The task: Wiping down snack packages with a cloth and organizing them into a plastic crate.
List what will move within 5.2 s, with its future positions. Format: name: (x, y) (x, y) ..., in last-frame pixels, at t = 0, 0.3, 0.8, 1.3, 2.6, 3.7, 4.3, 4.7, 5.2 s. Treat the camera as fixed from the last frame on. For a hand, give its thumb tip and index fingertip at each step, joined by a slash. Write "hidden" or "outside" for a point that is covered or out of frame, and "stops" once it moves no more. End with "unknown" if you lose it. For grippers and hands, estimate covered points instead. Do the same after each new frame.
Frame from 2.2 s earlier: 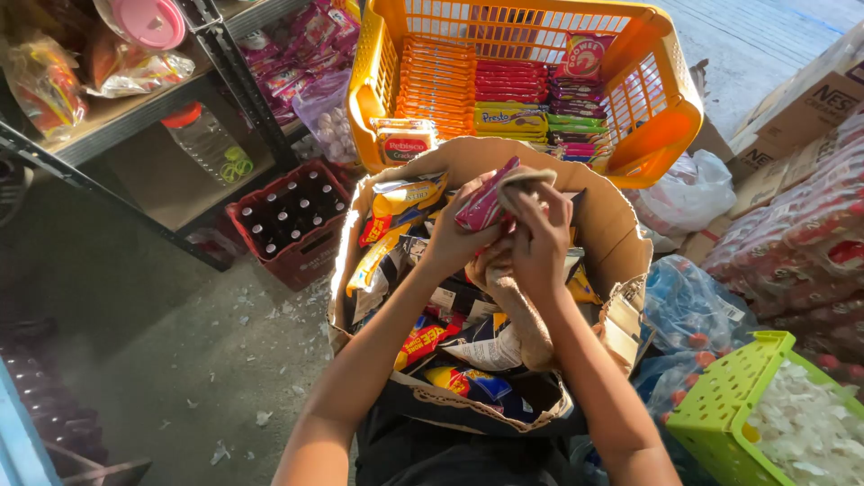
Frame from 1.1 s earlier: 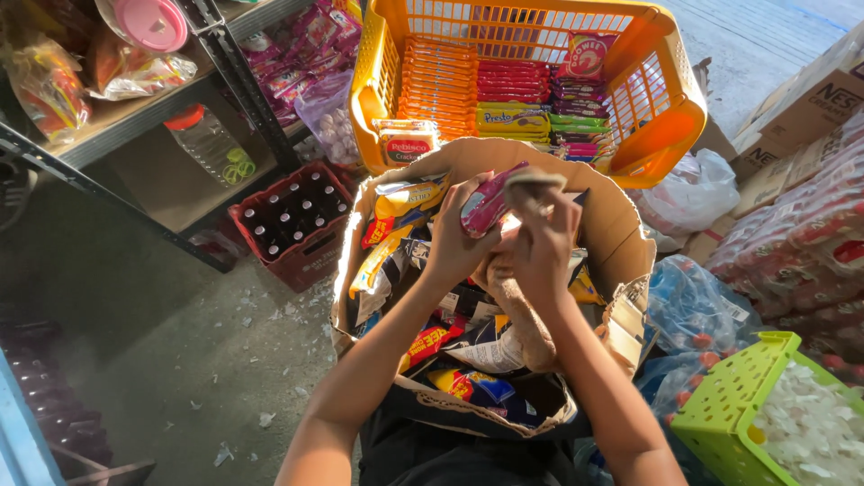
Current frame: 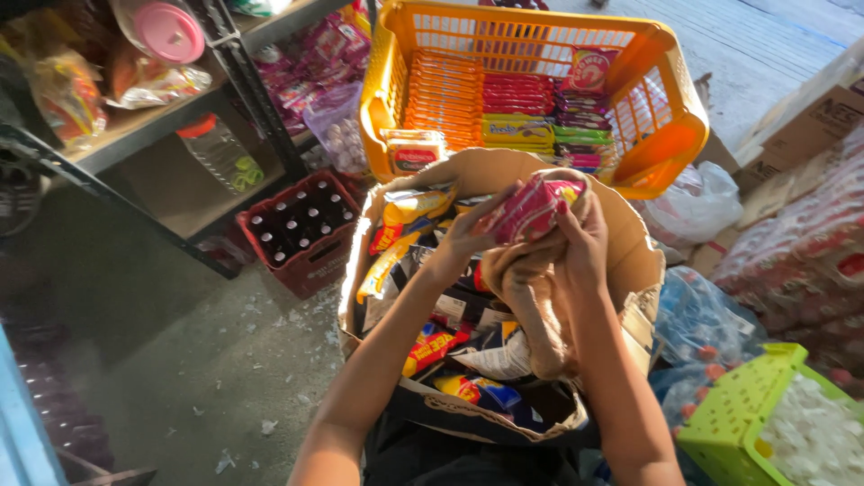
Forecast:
magenta snack packet: (532, 211) (510, 221) (504, 198) (479, 188) (498, 220) (506, 204) (506, 200) (513, 213) (522, 220)
beige wiping cloth: (527, 277) (526, 285) (516, 284) (542, 278) (526, 295) (519, 307) (519, 304) (534, 284) (538, 285)
left hand: (500, 244)/(513, 188) (521, 256)/(507, 197) (518, 232)/(485, 176) (492, 217)/(468, 170) (509, 237)/(499, 186) (509, 239)/(491, 184) (515, 234)/(494, 177) (517, 236)/(508, 183) (523, 241)/(517, 190)
right hand: (565, 205)/(567, 187) (537, 223)/(549, 196) (522, 250)/(502, 228) (584, 231)/(590, 214) (529, 243)/(524, 202) (500, 274)/(491, 232) (504, 266)/(494, 229) (537, 220)/(536, 184) (546, 221)/(543, 188)

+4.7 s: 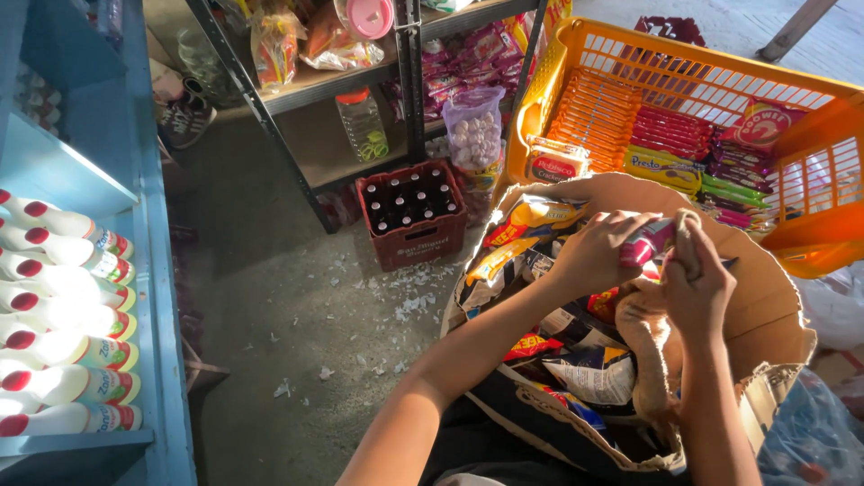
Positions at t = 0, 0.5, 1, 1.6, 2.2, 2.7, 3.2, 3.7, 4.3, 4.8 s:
magenta snack packet: (648, 243) (656, 252) (651, 247) (648, 248) (667, 252) (649, 228) (647, 245) (640, 230) (669, 242) (647, 235)
left hand: (643, 267)/(654, 212) (649, 274)/(663, 221) (652, 270)/(665, 216) (656, 277)/(663, 216) (667, 279)/(678, 230) (636, 248)/(638, 220) (640, 269)/(647, 243) (649, 259)/(641, 213) (664, 273)/(666, 220) (652, 262)/(642, 209)
right hand: (671, 258)/(682, 222) (680, 262)/(689, 227) (675, 263)/(683, 227) (675, 263)/(682, 229) (706, 263)/(726, 229) (688, 258)/(678, 230) (664, 264)/(694, 232) (658, 269)/(659, 242) (696, 256)/(703, 235) (673, 278)/(675, 239)

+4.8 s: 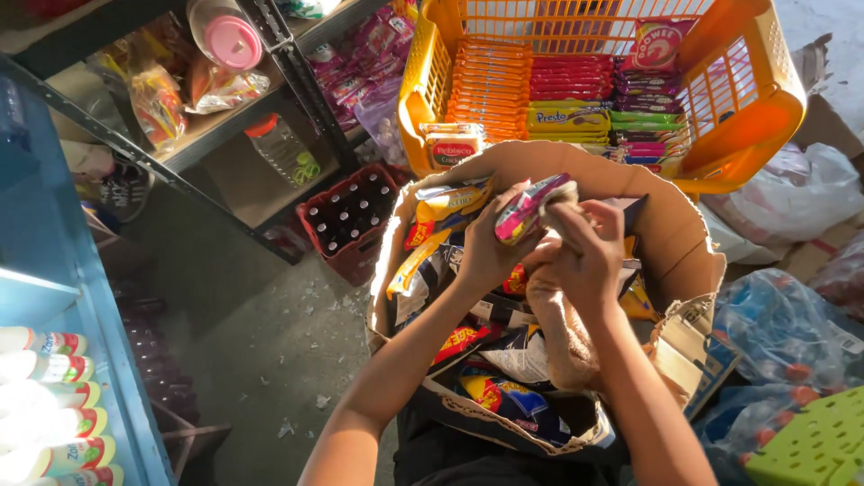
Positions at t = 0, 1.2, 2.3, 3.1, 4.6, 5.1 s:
magenta snack packet: (529, 208) (534, 209) (527, 232) (521, 229) (494, 219) (496, 218)
beige wiping cloth: (549, 294) (549, 300) (546, 299) (544, 304) (532, 316) (533, 316)
left hand: (541, 233)/(519, 182) (547, 238)/(525, 185) (530, 259)/(527, 209) (511, 232)/(512, 210) (493, 219)/(489, 201) (497, 215)/(489, 199)
right hand: (566, 244)/(552, 207) (570, 226)/(564, 205) (547, 234)/(558, 207) (572, 229)/(578, 214) (532, 251)/(524, 222) (528, 252)/(520, 224)

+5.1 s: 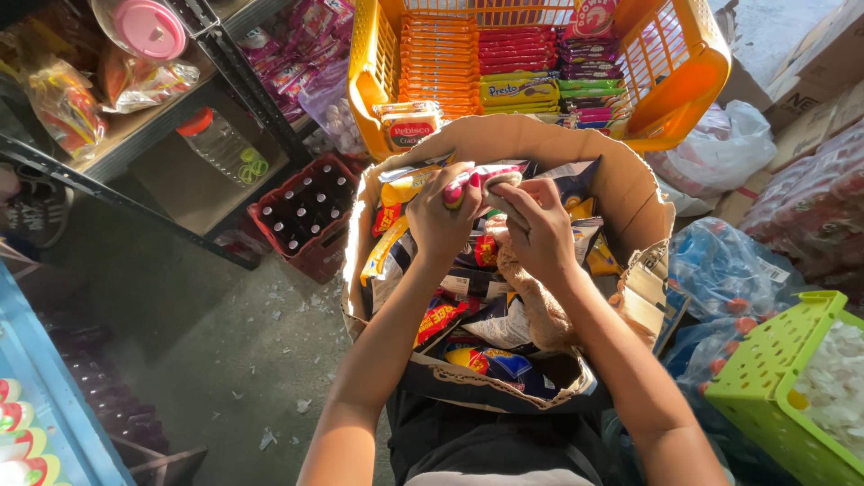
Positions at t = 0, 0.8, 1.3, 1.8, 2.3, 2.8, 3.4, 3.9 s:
magenta snack packet: (475, 182) (469, 172) (473, 173) (478, 168) (508, 176) (508, 169) (479, 185) (480, 189)
left hand: (475, 180)/(466, 164) (441, 167)/(454, 160) (451, 171)/(459, 163) (470, 177)/(468, 162) (487, 188)/(486, 164) (481, 175)/(482, 155) (466, 188)/(484, 177) (465, 196)/(479, 184)
right hand: (509, 213)/(499, 186) (501, 210)/(497, 173) (497, 211)/(507, 164) (510, 205)/(519, 174) (536, 191)/(539, 166) (534, 195)/(546, 191) (522, 219)/(509, 174) (500, 217)/(510, 164)

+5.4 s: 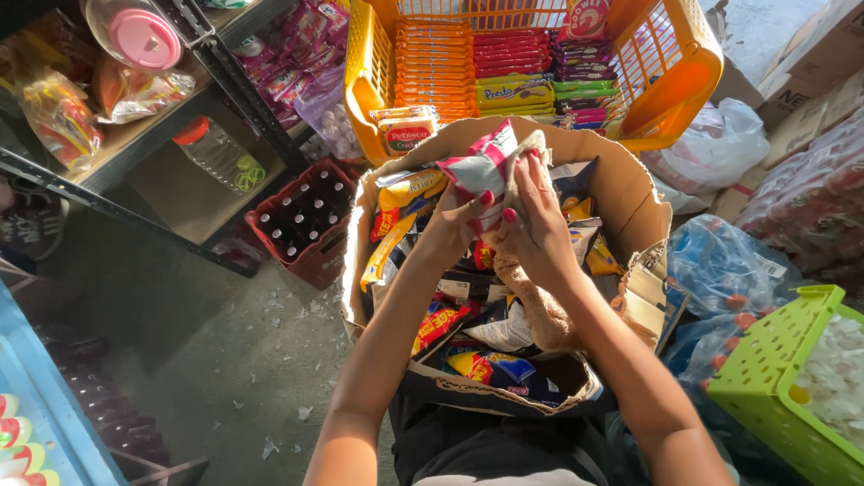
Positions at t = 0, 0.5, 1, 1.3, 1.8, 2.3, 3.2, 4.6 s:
magenta snack packet: (481, 174) (486, 172) (487, 174) (486, 174) (484, 178) (487, 180) (493, 204) (454, 172)
beige wiping cloth: (517, 267) (515, 260) (516, 264) (536, 228) (535, 231) (539, 231) (522, 273) (511, 262)
left hand: (481, 200)/(482, 168) (506, 205)/(485, 151) (502, 204)/(480, 151) (498, 197)/(479, 158) (498, 199)/(479, 158) (497, 200)/(483, 157) (514, 210)/(497, 164) (470, 185)/(471, 175)
right hand: (508, 212)/(519, 163) (518, 218)/(525, 169) (512, 219)/(519, 167) (486, 246)/(490, 190) (491, 249)/(489, 196) (497, 249)/(494, 196) (509, 225)/(508, 188) (515, 220)/(502, 185)

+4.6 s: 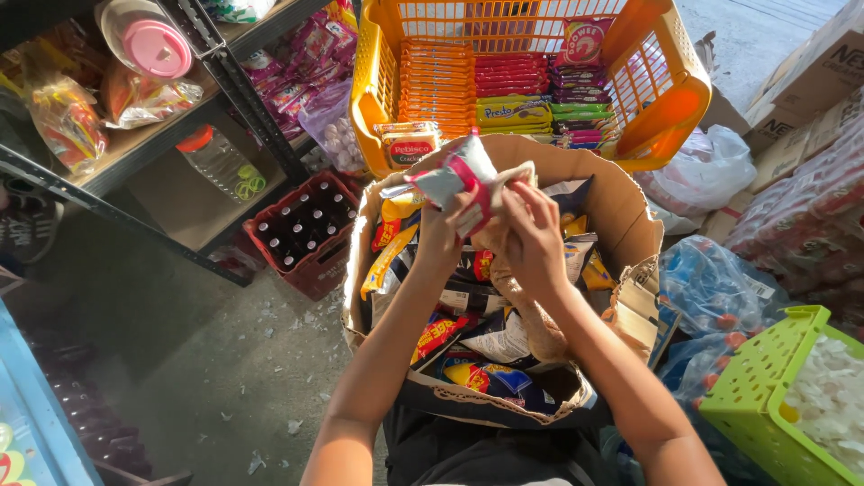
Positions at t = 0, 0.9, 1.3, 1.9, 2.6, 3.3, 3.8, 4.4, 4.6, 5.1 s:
magenta snack packet: (456, 182) (440, 177) (460, 182) (474, 182) (483, 181) (497, 197) (477, 194) (474, 187) (480, 189) (473, 176)
beige wiping cloth: (510, 270) (525, 261) (525, 271) (517, 280) (527, 308) (525, 289) (510, 265) (508, 270) (509, 270) (502, 261)
left hand: (471, 195)/(472, 186) (439, 183)/(440, 173) (467, 195)/(464, 186) (488, 200)/(483, 185) (490, 201)/(488, 187) (470, 174)/(480, 165) (461, 180)/(481, 163) (467, 185)/(484, 175) (465, 186)/(485, 176) (455, 179)/(490, 178)
right hand: (514, 229)/(503, 195) (474, 261)/(468, 217) (497, 239)/(499, 195) (512, 229)/(526, 184) (500, 236)/(500, 214) (517, 217)/(516, 181) (508, 232)/(503, 189) (503, 236)/(495, 191) (507, 232)/(498, 187) (494, 247)/(474, 208)

